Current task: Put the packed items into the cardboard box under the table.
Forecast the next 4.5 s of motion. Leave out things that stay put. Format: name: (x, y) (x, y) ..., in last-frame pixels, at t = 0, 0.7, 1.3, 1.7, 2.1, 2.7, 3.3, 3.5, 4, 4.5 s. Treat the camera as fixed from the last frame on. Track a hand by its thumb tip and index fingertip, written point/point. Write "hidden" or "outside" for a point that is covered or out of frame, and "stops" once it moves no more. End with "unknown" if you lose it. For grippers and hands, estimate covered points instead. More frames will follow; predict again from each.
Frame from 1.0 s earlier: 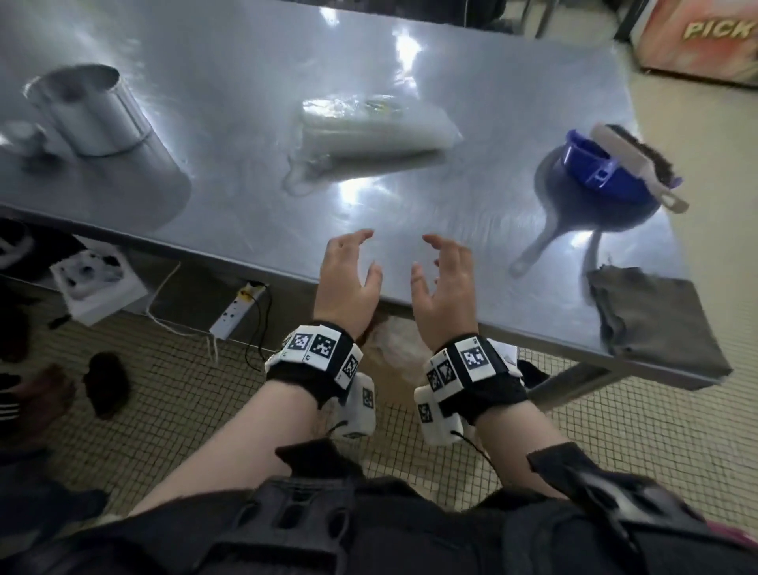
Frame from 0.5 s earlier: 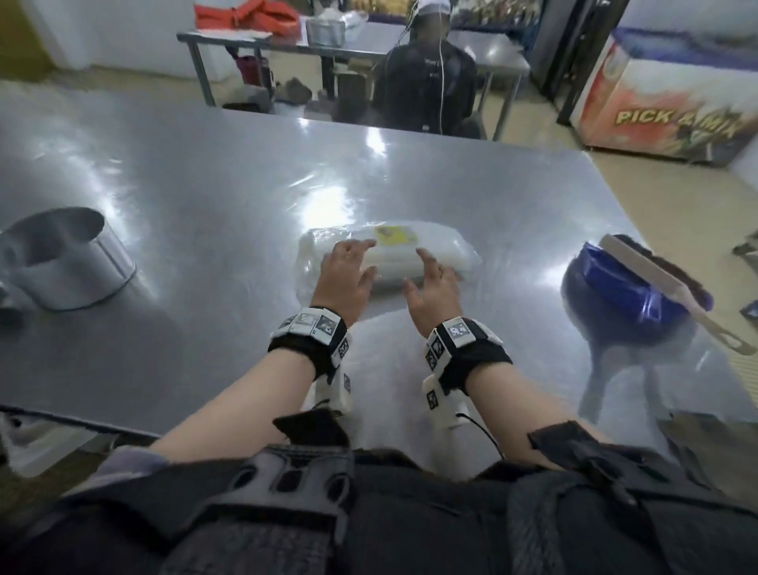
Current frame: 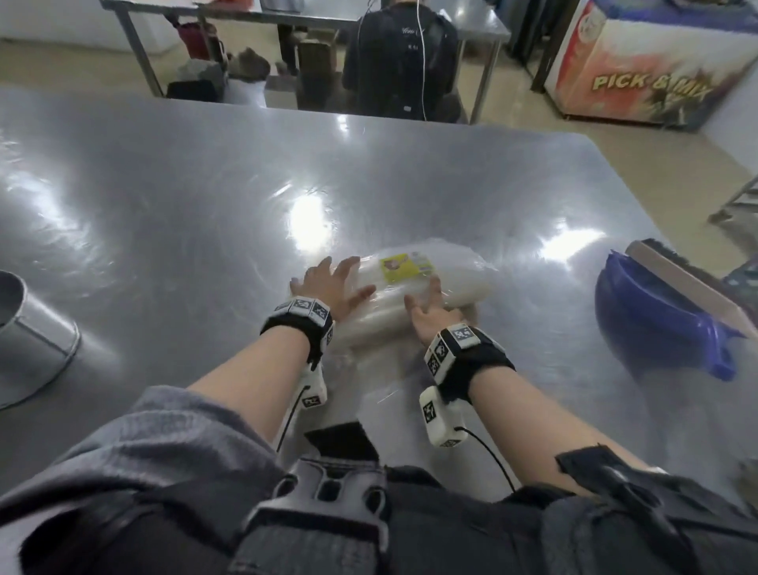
clear plastic pack of white items: (409, 285) (415, 346) outside outside outside (702, 531) outside outside outside outside
left hand: (376, 288)/(356, 259) (398, 383)/(358, 351) outside outside outside outside outside outside outside outside
right hand: (407, 295)/(440, 277) (410, 369)/(446, 323) outside/(654, 573) unknown

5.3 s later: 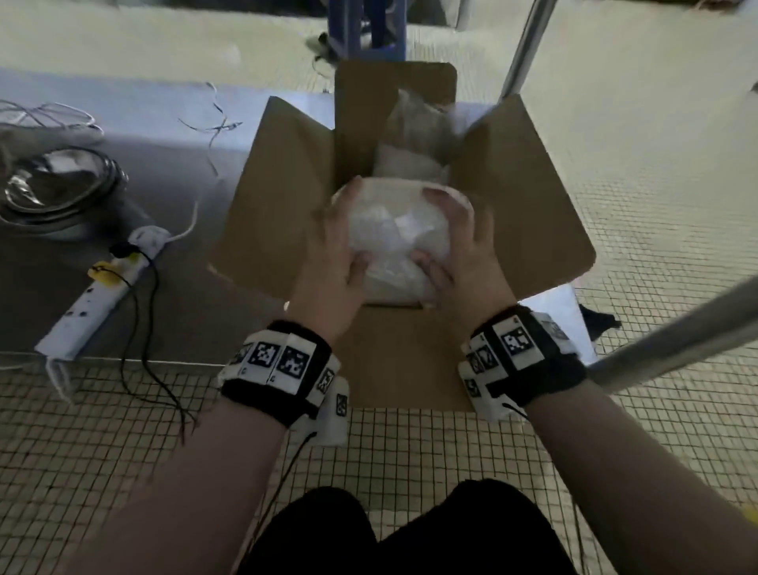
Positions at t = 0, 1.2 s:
open cardboard box: (400, 243) (400, 224)
left hand: (366, 249)/(349, 178) (384, 298)/(369, 254)
right hand: (409, 247)/(428, 186) (420, 295)/(425, 256)

